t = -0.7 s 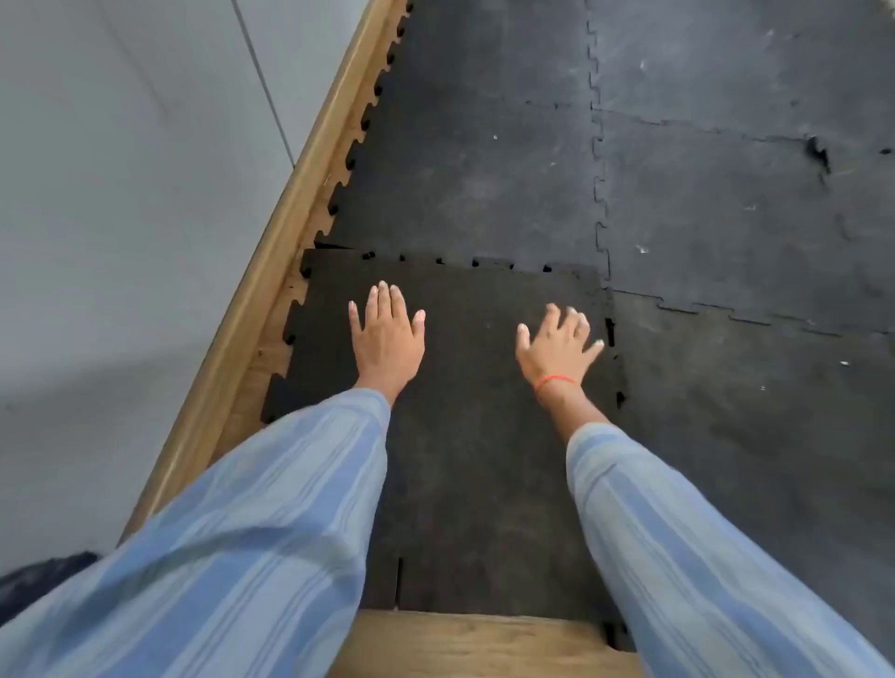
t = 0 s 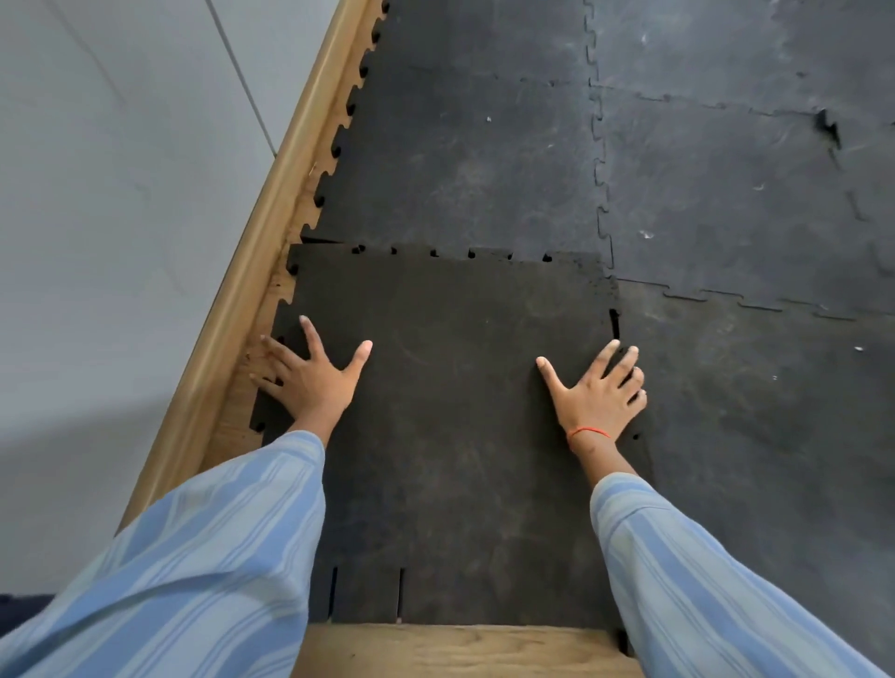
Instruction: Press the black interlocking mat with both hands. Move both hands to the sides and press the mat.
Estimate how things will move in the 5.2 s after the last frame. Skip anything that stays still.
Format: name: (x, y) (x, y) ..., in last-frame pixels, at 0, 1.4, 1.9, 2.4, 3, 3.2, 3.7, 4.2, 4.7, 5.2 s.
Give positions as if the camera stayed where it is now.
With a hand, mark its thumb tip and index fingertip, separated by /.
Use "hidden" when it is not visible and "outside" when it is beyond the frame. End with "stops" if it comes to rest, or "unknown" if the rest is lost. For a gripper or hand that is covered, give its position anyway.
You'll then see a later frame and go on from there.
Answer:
left hand: (365, 344)/(299, 321) (364, 345)/(305, 316) (424, 326)/(378, 280) (438, 326)/(402, 274) (449, 311)/(424, 265) (451, 314)/(424, 264) (455, 316)/(423, 243) (453, 316)/(424, 254) (498, 298)/(494, 266) (432, 286)/(369, 254)
right hand: (543, 362)/(617, 349) (545, 385)/(614, 376) (537, 342)/(579, 308) (529, 321)/(574, 284) (530, 314)/(573, 277) (524, 314)/(570, 271) (516, 323)/(567, 262) (515, 316)/(563, 276) (540, 316)/(555, 287) (558, 325)/(597, 302)

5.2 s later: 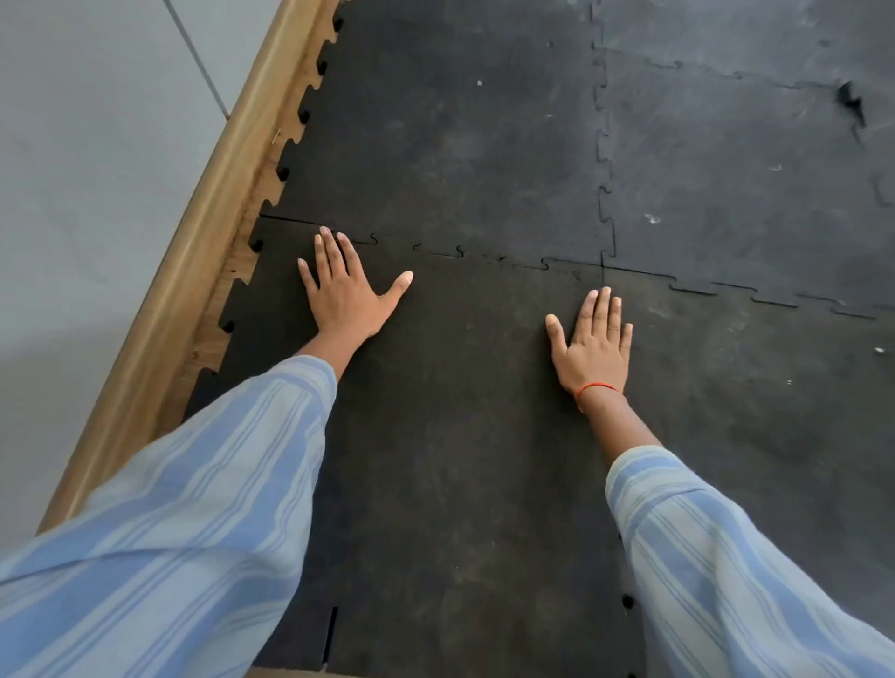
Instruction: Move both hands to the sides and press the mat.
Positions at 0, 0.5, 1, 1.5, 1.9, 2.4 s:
black interlocking mat tile: (407, 422) (406, 420) (390, 417) stops
left hand: (409, 274)/(339, 236) (423, 306)/(359, 261) (478, 394)/(424, 346) (489, 474)/(456, 424) (492, 482)/(459, 430) (498, 413)/(475, 365)
right hand: (552, 320)/(596, 295) (564, 339)/(599, 312) (559, 422)/(609, 393) (573, 549)/(621, 518) (573, 543)/(624, 513) (572, 410)/(606, 378)

